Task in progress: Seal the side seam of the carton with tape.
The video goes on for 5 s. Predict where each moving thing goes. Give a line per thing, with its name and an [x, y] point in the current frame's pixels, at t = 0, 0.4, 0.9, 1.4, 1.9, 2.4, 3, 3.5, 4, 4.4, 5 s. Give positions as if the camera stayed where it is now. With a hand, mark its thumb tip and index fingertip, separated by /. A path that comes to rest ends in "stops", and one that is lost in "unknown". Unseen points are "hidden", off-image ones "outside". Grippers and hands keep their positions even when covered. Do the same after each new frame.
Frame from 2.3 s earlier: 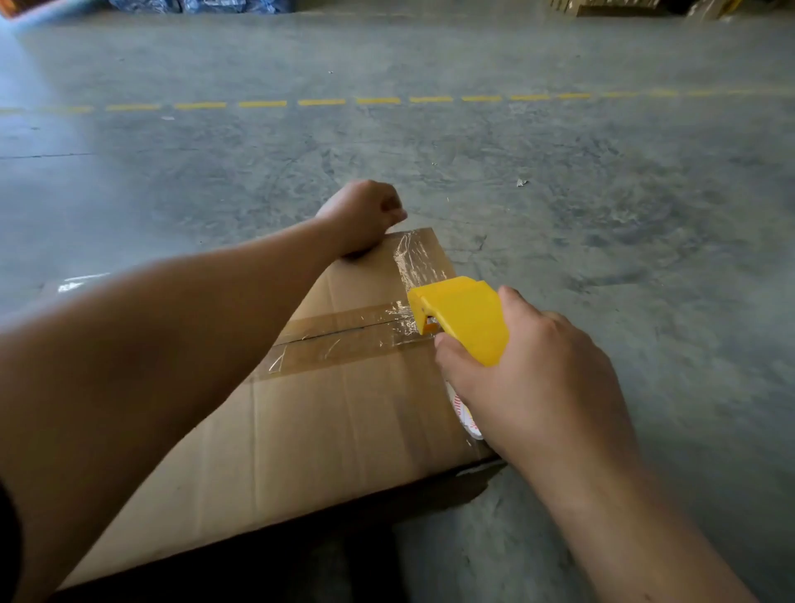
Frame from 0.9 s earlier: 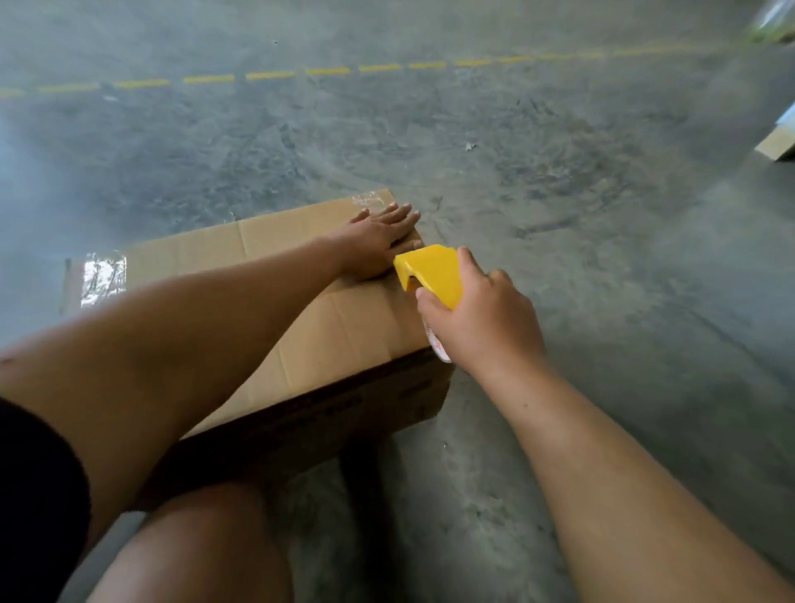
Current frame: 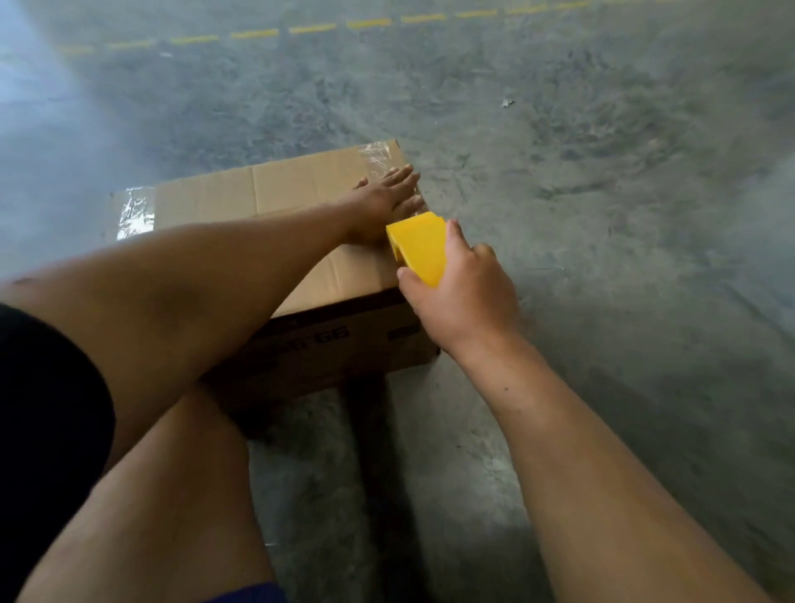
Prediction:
brown cardboard carton: [273, 267] [273, 267] [273, 267] [273, 267] [273, 267] [273, 267] [307, 271] [364, 261] [378, 256] [365, 256] [365, 256]
yellow tape dispenser: [422, 251] [463, 309] [459, 326] [462, 348] [458, 342] [482, 336] [198, 230] [238, 214] [252, 199] [220, 205] [218, 218]
left hand: [414, 210]/[415, 178] [444, 227]/[428, 180] [457, 257]/[446, 205] [461, 292]/[448, 205] [463, 293]/[447, 207] [456, 253]/[432, 197] [177, 254]/[136, 219] [253, 253]/[207, 226] [245, 193]/[267, 234] [247, 202]/[245, 212] [244, 206]/[227, 203]
right hand: [404, 262]/[458, 206] [445, 321]/[500, 269] [442, 339]/[500, 282] [453, 355]/[501, 310] [453, 329]/[494, 302] [466, 338]/[516, 290] [173, 244]/[224, 177] [213, 223]/[268, 162] [226, 203]/[289, 146] [195, 211]/[257, 144] [191, 226]/[257, 163]

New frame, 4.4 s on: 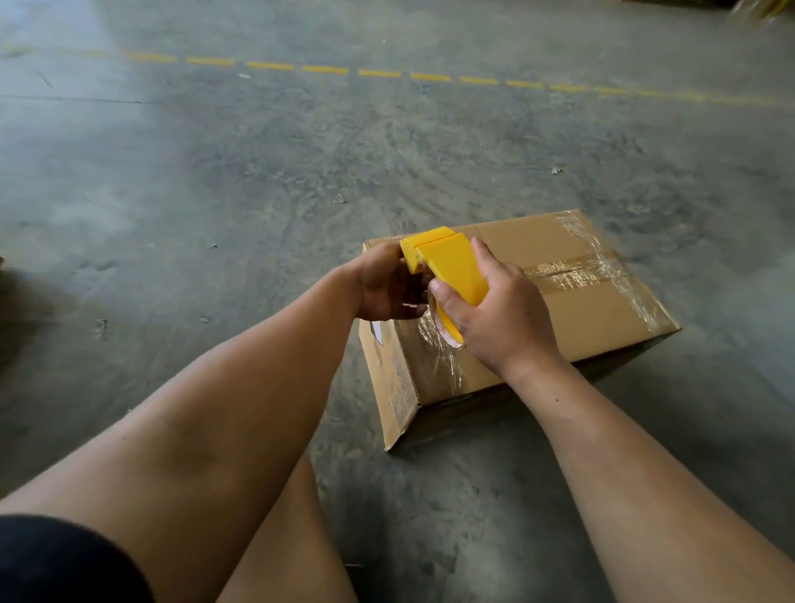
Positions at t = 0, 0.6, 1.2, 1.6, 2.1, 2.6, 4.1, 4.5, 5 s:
yellow tape dispenser: [447, 274] [436, 282] [443, 299] [439, 313] [433, 307] [447, 317] [435, 316] [458, 365] [465, 389]
left hand: [425, 260]/[432, 271] [411, 260]/[407, 259] [412, 281]/[416, 285] [408, 294]/[413, 298] [406, 270]/[410, 272] [406, 250]/[407, 251] [424, 239]/[411, 220] [425, 247]/[412, 229] [438, 260]/[420, 226]
right hand: [439, 280]/[480, 229] [424, 288]/[469, 241] [431, 311]/[473, 260] [430, 325]/[469, 274] [421, 320]/[466, 274] [432, 327]/[479, 279] [421, 322]/[462, 281] [441, 376]/[485, 327] [451, 406]/[496, 356]

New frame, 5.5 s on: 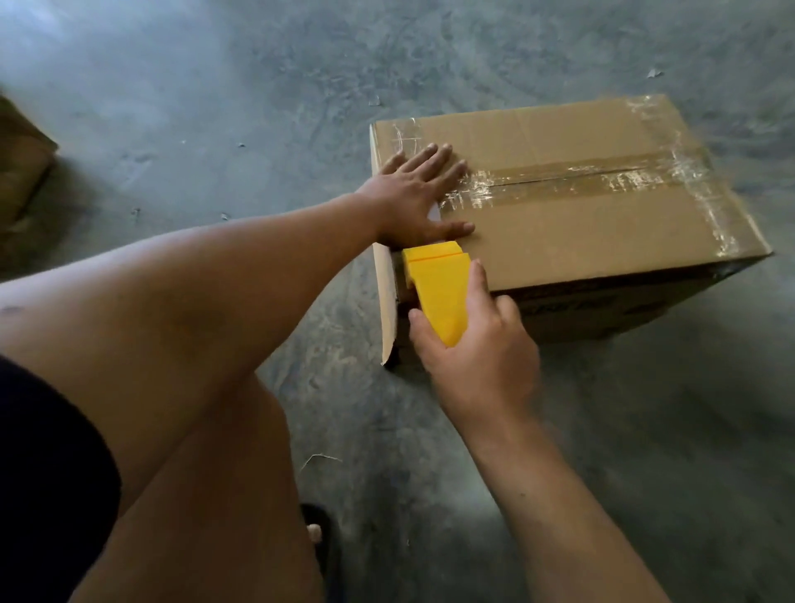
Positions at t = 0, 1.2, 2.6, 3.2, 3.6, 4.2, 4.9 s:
yellow tape dispenser: [441, 292] [442, 332] [456, 384] [487, 375] [569, 372] [650, 383] [657, 356]
left hand: [471, 225]/[461, 158] [483, 244]/[474, 189] [474, 289]/[466, 202] [494, 281]/[464, 208] [512, 211]/[474, 189] [504, 230]/[475, 170] [492, 223]/[472, 168]
right hand: [417, 308]/[484, 250] [419, 347]/[483, 299] [450, 375]/[492, 347] [470, 373]/[520, 339] [563, 374]/[594, 346] [629, 404]/[654, 366] [658, 356]/[679, 341]

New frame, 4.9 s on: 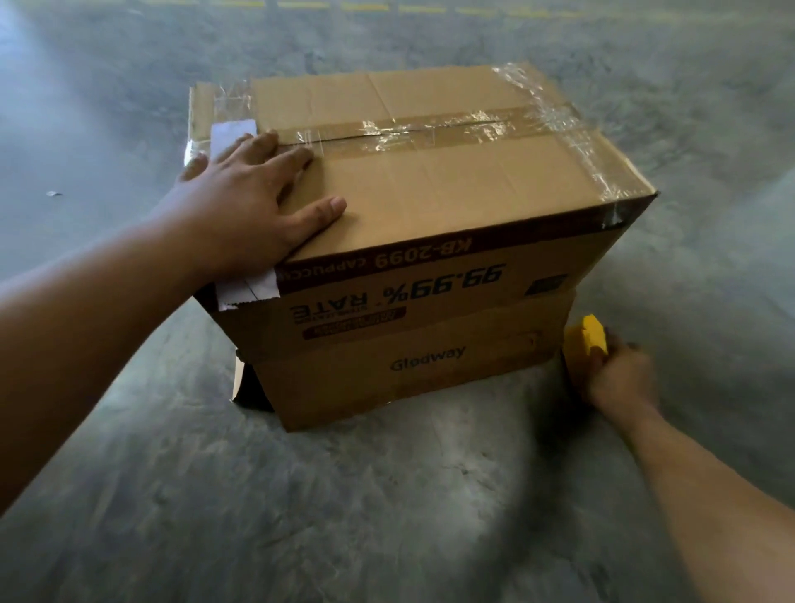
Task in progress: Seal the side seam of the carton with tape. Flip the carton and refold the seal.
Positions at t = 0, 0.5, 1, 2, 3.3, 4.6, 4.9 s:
brown cardboard carton: [412, 236] [358, 194] [421, 217] outside [327, 236] [312, 259] [320, 253]
yellow tape dispenser: [589, 348] [594, 364] stops
left hand: [341, 204]/[310, 146] [343, 145]/[302, 127] [268, 122]/[221, 88] [150, 109]/outside [202, 400]/[151, 381] [202, 415]/[48, 386] [231, 441]/[126, 393]
right hand: [590, 348]/[605, 327] [528, 84]/[537, 96] [518, 90]/[544, 78] [478, 101]/[575, 4] [456, 367]/[471, 330] [424, 364]/[500, 304] [419, 386]/[480, 322]

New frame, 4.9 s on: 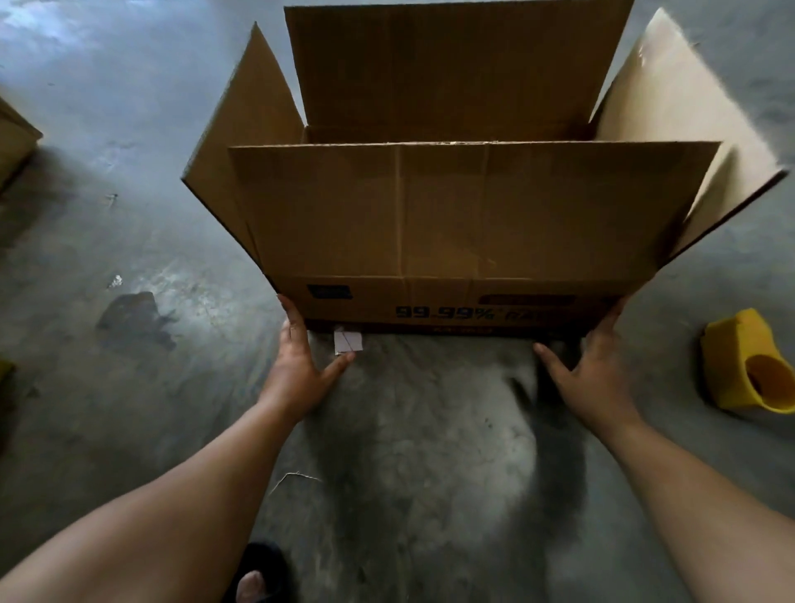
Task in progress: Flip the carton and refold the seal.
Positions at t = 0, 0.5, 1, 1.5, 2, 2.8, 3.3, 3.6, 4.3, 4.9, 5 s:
brown cardboard carton: [466, 193] [466, 190] [468, 189] [461, 181] [465, 175] [473, 200] [461, 213] [458, 223] [446, 232] [449, 220] [451, 212]
left hand: [356, 350]/[285, 292] [351, 360]/[281, 295] [294, 270]/[203, 235] [237, 145]/[215, 129] [319, 139]/[318, 151] [430, 215]/[391, 178] [435, 254]/[387, 194] [436, 265]/[386, 207] [382, 197]/[347, 156] [366, 207]/[346, 175] [361, 220]/[345, 178]
right hand: [534, 341]/[615, 289] [532, 344]/[617, 290] [468, 286]/[535, 212] [401, 215]/[417, 160] [404, 230]/[413, 183] [699, 39]/[674, 85] [565, 169]/[552, 147] [529, 172]/[543, 158] [534, 199]/[566, 165] [550, 199]/[578, 175] [557, 207]/[578, 178]

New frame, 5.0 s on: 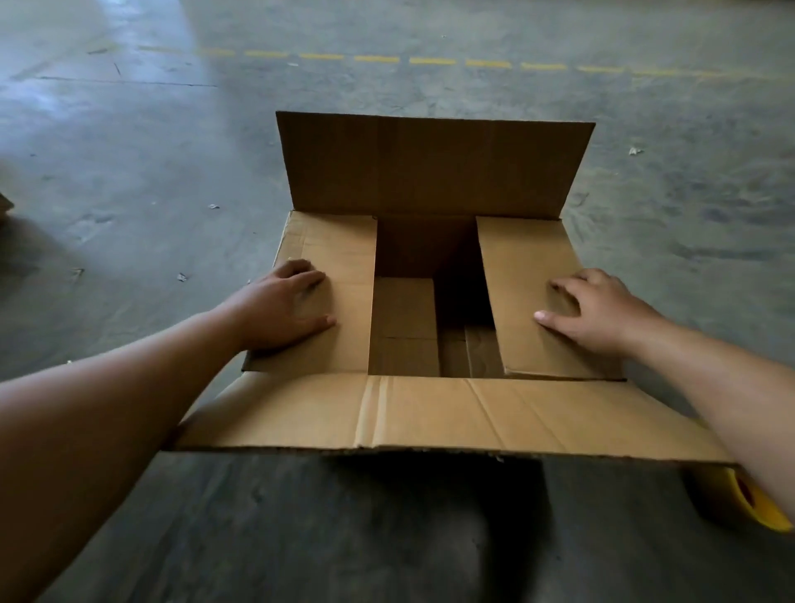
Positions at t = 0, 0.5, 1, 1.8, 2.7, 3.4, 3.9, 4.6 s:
brown cardboard carton: [432, 311] [438, 307] [434, 289] [441, 293] [434, 310] [432, 312] stops
left hand: [340, 319]/[326, 272] [372, 409]/[413, 292] [386, 292]/[376, 234] [384, 309]/[349, 231] [388, 310]/[354, 256] [391, 309]/[353, 256] [392, 325]/[353, 261] [392, 323]/[353, 266]
right hand: [535, 311]/[553, 279] [527, 404]/[462, 303] [473, 284]/[493, 236] [469, 178]/[493, 163] [479, 295]/[511, 258] [483, 291]/[514, 258] [478, 313]/[519, 269] [480, 313]/[521, 278]

